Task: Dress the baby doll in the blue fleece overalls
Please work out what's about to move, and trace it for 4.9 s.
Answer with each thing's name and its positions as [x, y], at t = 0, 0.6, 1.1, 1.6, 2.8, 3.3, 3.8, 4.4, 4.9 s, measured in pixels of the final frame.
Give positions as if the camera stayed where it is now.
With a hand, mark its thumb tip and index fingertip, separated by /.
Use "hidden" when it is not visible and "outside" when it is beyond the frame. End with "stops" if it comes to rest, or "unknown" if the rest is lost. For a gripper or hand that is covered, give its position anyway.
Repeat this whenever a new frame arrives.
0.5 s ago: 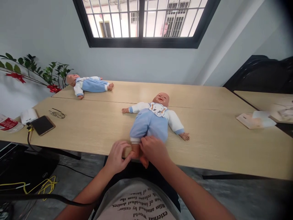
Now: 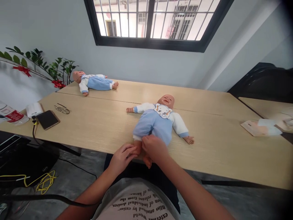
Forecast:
left hand: [135, 153]/[137, 148] [135, 155]/[140, 153] [129, 149]/[132, 145] [131, 147]/[132, 144] [135, 148]/[137, 146] [146, 145]/[148, 144] [151, 166]/[151, 143] [149, 159]/[151, 143] [160, 160]/[160, 145]
right hand: [144, 142]/[145, 144] [140, 141]/[141, 143] [143, 138]/[143, 139] [144, 135]/[144, 135] unknown

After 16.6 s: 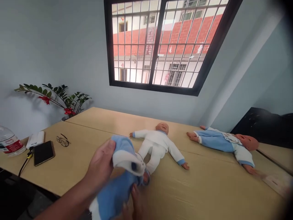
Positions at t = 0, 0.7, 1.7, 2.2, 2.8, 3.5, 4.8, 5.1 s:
blue fleece overalls: [119, 177] [169, 128] [156, 188] [154, 192] [158, 193] [162, 193] [150, 205] [142, 208]
left hand: [115, 139]/[117, 154] [133, 105]/[130, 113] [161, 161]/[160, 156] [151, 168]/[150, 169] [148, 170]/[146, 175] [147, 164]/[148, 171] [127, 215]/[138, 199] outside/[131, 197]
right hand: [119, 209]/[122, 191] [196, 123]/[194, 122] [160, 156]/[159, 156] [153, 169]/[149, 163] [156, 174]/[147, 169] [156, 179]/[148, 173] [142, 156]/[141, 158] [130, 155]/[140, 143]

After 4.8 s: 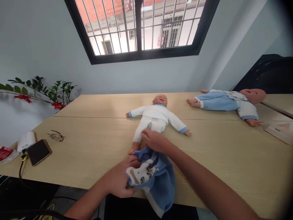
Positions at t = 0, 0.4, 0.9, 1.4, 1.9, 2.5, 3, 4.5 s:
baby doll in white onesie: [154, 119] [152, 119] [151, 121] [151, 121] [151, 123] [151, 123] [152, 126] [153, 123]
blue fleece overalls: [156, 176] [149, 179] [143, 173] [138, 169] [135, 167] [150, 125] [150, 136] [147, 139]
left hand: [135, 189]/[143, 174] [129, 196]/[136, 172] [129, 154]/[129, 144] [122, 153]/[121, 156] [128, 153]/[123, 144] [122, 152]/[116, 146] [127, 151]/[125, 151] [155, 135]/[154, 134]
right hand: [141, 134]/[141, 136] [129, 135]/[139, 121] [132, 138]/[137, 123] [136, 133]/[140, 122] [138, 132]/[140, 124] [161, 108]/[159, 103] [162, 125]/[162, 114] [155, 129]/[154, 126]

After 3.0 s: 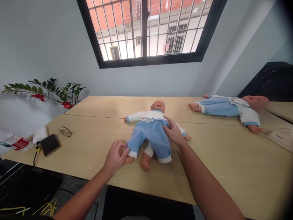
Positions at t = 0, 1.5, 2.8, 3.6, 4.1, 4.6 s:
blue fleece overalls: [150, 136] [147, 138] [149, 139] [148, 140] [148, 149] [148, 153]
left hand: [129, 148]/[127, 148] [155, 134]/[154, 134] [155, 138]/[158, 133] [151, 136]/[157, 135] [145, 148]/[158, 140] [142, 160]/[149, 165]
right hand: [162, 126]/[162, 116] [155, 129]/[155, 126] [161, 129]/[158, 128] [158, 135]/[154, 137] [155, 139]/[159, 147] unknown

